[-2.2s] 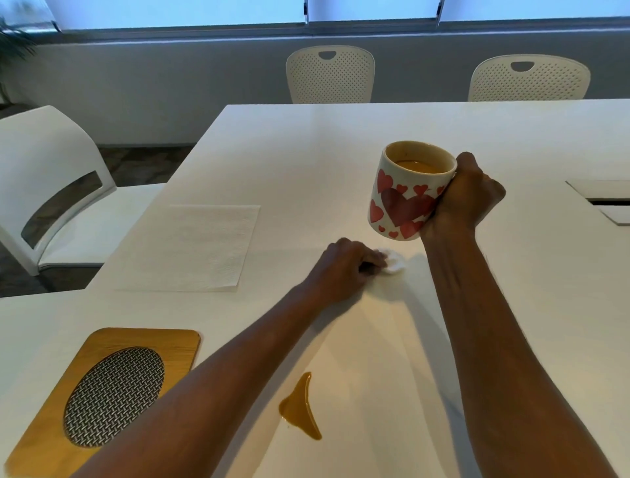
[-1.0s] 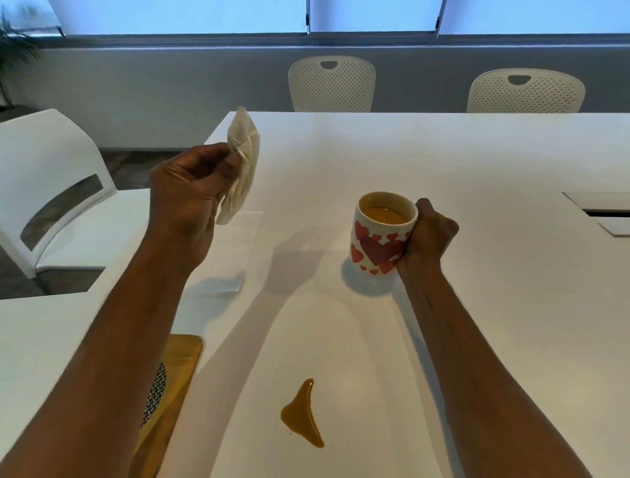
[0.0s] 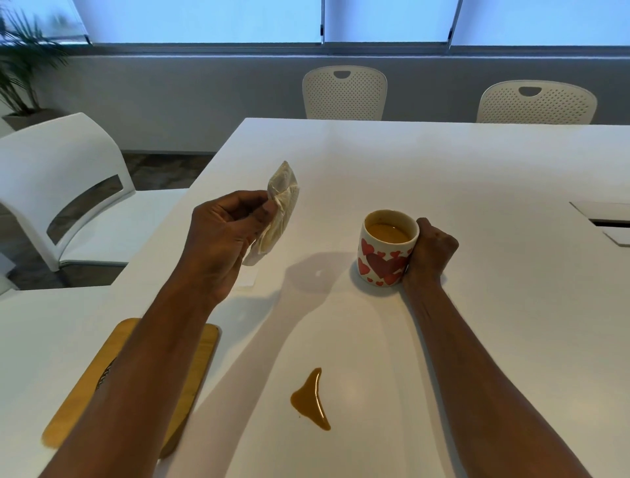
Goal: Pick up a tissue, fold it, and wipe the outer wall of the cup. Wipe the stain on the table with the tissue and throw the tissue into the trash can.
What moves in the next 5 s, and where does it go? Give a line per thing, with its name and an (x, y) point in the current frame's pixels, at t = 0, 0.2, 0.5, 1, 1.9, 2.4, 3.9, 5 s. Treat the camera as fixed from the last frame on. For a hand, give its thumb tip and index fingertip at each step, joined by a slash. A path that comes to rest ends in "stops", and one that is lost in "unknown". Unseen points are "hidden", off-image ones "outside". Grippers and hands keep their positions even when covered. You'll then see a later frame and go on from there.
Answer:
stained crumpled tissue: (277, 212) (268, 230) (277, 296) (307, 338) (292, 423) (296, 421) (348, 363) outside
left hand: (272, 204)/(274, 190) (261, 222)/(265, 208) (264, 292)/(275, 275) (285, 340)/(293, 312) (247, 413)/(240, 364) (255, 414)/(249, 374) (235, 454)/(247, 430) outside
right hand: (415, 222)/(405, 235) (413, 222)/(409, 236) (429, 222)/(424, 226) (306, 359)/(308, 330) (294, 420)/(291, 379) (303, 421)/(294, 398) (352, 353)/(341, 350) outside

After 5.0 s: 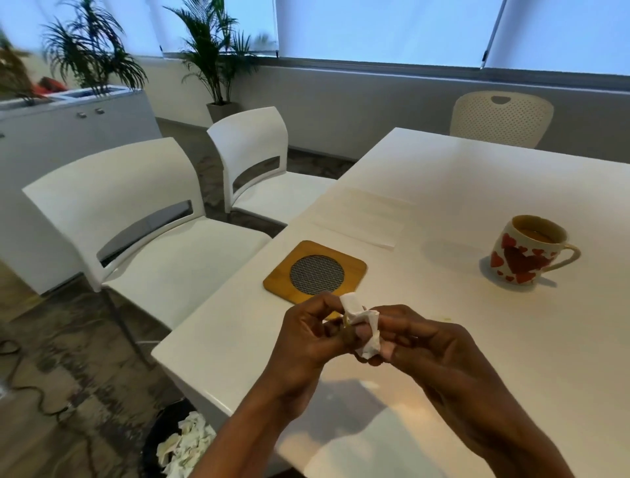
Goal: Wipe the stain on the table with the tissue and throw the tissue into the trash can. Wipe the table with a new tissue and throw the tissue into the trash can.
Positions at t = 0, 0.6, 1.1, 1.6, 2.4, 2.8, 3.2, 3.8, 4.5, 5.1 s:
stained crumpled tissue: (362, 324) (145, 343) (43, 368) (101, 417) (146, 429) hidden hidden hidden hidden hidden
white paper tissue sheet: (365, 217) (365, 217) (365, 217) (365, 217) (365, 217) (365, 217) (365, 217) (365, 217) (371, 203) (458, 253)
left hand: (373, 329)/(366, 312) (151, 343)/(171, 331) (41, 374)/(50, 363) (99, 422)/(109, 418) (145, 421)/(138, 430) (151, 405)/(154, 401) (121, 295)/(128, 292) (268, 254)/(272, 247) (296, 256)/(300, 244) (416, 252)/(413, 250)
right hand: (377, 342)/(357, 323) (136, 347)/(127, 327) (51, 366)/(37, 357) (102, 423)/(93, 425) (142, 404)/(139, 394) (123, 391)/(119, 382) (91, 333)/(87, 313) (359, 233)/(358, 220) (404, 195)/(403, 198) (543, 230)/(536, 223)

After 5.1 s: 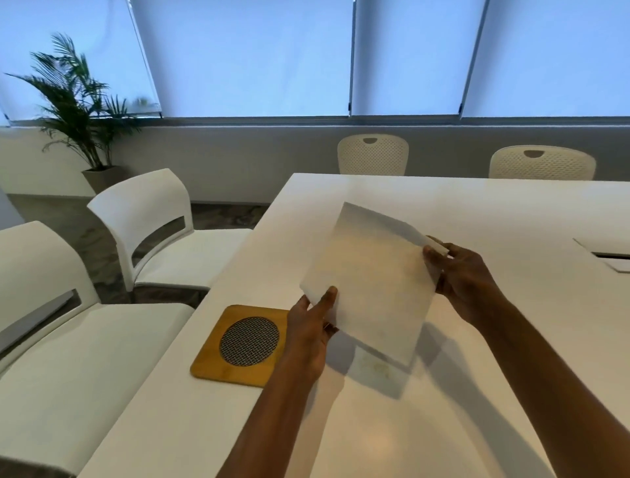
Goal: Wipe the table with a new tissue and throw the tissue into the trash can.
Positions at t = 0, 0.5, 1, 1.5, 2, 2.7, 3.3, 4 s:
white paper tissue sheet: (372, 281) (342, 299) (344, 301) (338, 296) (373, 316) (388, 327) (388, 306) (411, 308)
left hand: (337, 292)/(334, 290) (321, 300)/(324, 291) (313, 280)/(319, 277) (341, 292)/(338, 288) (366, 300)/(364, 286) (345, 275)/(358, 294) (364, 303)/(367, 287) (356, 306)/(364, 290)
right hand: (426, 248)/(420, 243) (371, 334)/(368, 328) (383, 345)/(367, 333) (373, 345)/(362, 335) (379, 305)/(375, 287) (384, 315)/(388, 270) (402, 302)/(402, 284) (422, 295)/(414, 273)

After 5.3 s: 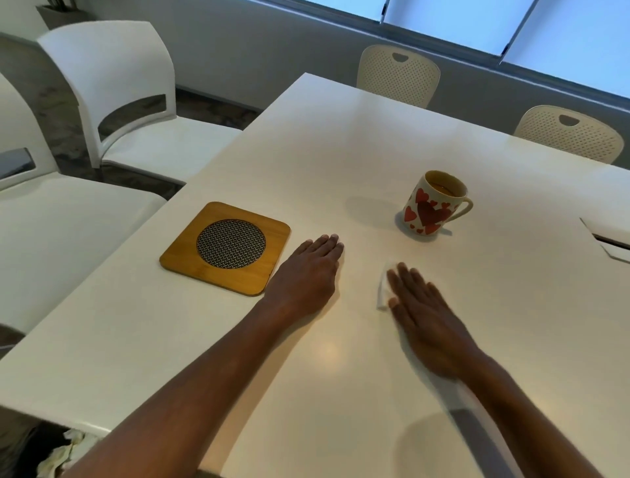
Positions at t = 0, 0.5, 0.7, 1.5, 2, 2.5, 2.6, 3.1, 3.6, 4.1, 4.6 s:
white paper tissue sheet: (391, 286) (354, 320) (402, 297) (430, 299) (354, 312) (339, 278) (331, 302) (419, 270) (399, 337) (337, 290) (390, 307)
left hand: (331, 257)/(342, 233) (331, 256)/(341, 234) (332, 256)/(341, 239) (315, 258)/(338, 235) (314, 260)/(336, 233) (319, 261)/(336, 239) (314, 265)/(334, 239) (307, 264)/(334, 237) (308, 263)/(332, 239) (315, 265)/(333, 242) (345, 261)/(357, 254)
right hand: (393, 300)/(391, 267) (361, 336)/(349, 297) (409, 307)/(400, 276) (440, 314)/(430, 282) (371, 326)/(354, 291) (354, 291)/(332, 261) (350, 316)/(320, 286) (432, 287)/(414, 262) (418, 357)/(388, 335) (351, 300)/(322, 284) (409, 303)/(401, 283)

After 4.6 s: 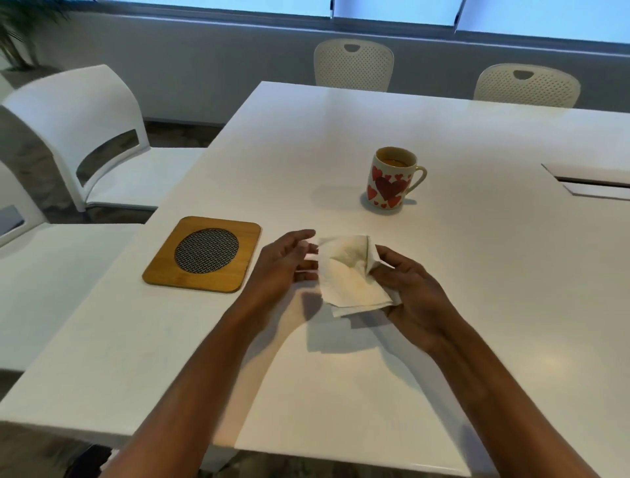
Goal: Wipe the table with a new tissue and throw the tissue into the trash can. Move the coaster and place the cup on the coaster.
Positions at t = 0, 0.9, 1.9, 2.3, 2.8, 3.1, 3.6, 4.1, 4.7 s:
white paper tissue sheet: (350, 275) (132, 281) outside outside outside (15, 470) hidden hidden hidden
left hand: (307, 243)/(319, 236) (134, 291)/(138, 283) outside outside outside (12, 476)/(13, 476) outside (109, 241)/(119, 233) (176, 251)/(169, 251)
right hand: (368, 268)/(355, 252) (124, 265)/(104, 277) outside outside outside outside outside (274, 242)/(263, 244) (243, 251)/(255, 243)

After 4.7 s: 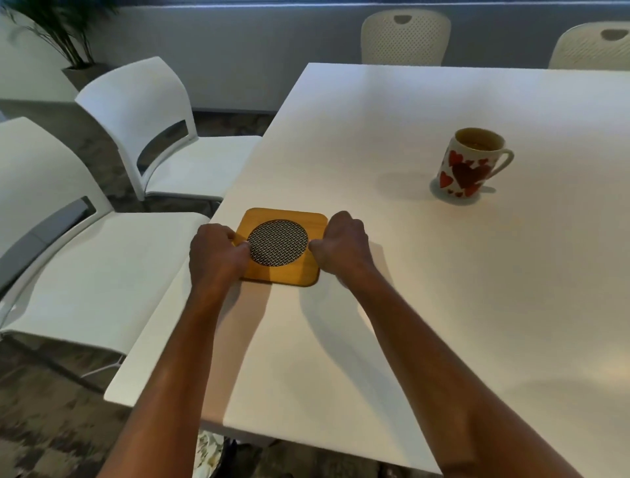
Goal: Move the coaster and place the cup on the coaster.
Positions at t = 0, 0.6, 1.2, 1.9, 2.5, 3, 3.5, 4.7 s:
square wooden coaster with mesh center: (278, 243) (349, 249) (390, 260) stops
left hand: (246, 243)/(239, 243) (317, 244)/(309, 241) (356, 259)/(351, 261) (353, 265)/(350, 254) (352, 267)/(352, 257) (341, 244)/(335, 235) (322, 224)/(330, 214) (330, 229)/(337, 208)
right hand: (313, 244)/(326, 236) (399, 235)/(400, 256) (443, 247)/(440, 270) (443, 248)/(438, 263) (445, 252)/(436, 256) (541, 171)/(525, 176) (535, 138)/(513, 158) (495, 139)/(492, 144)

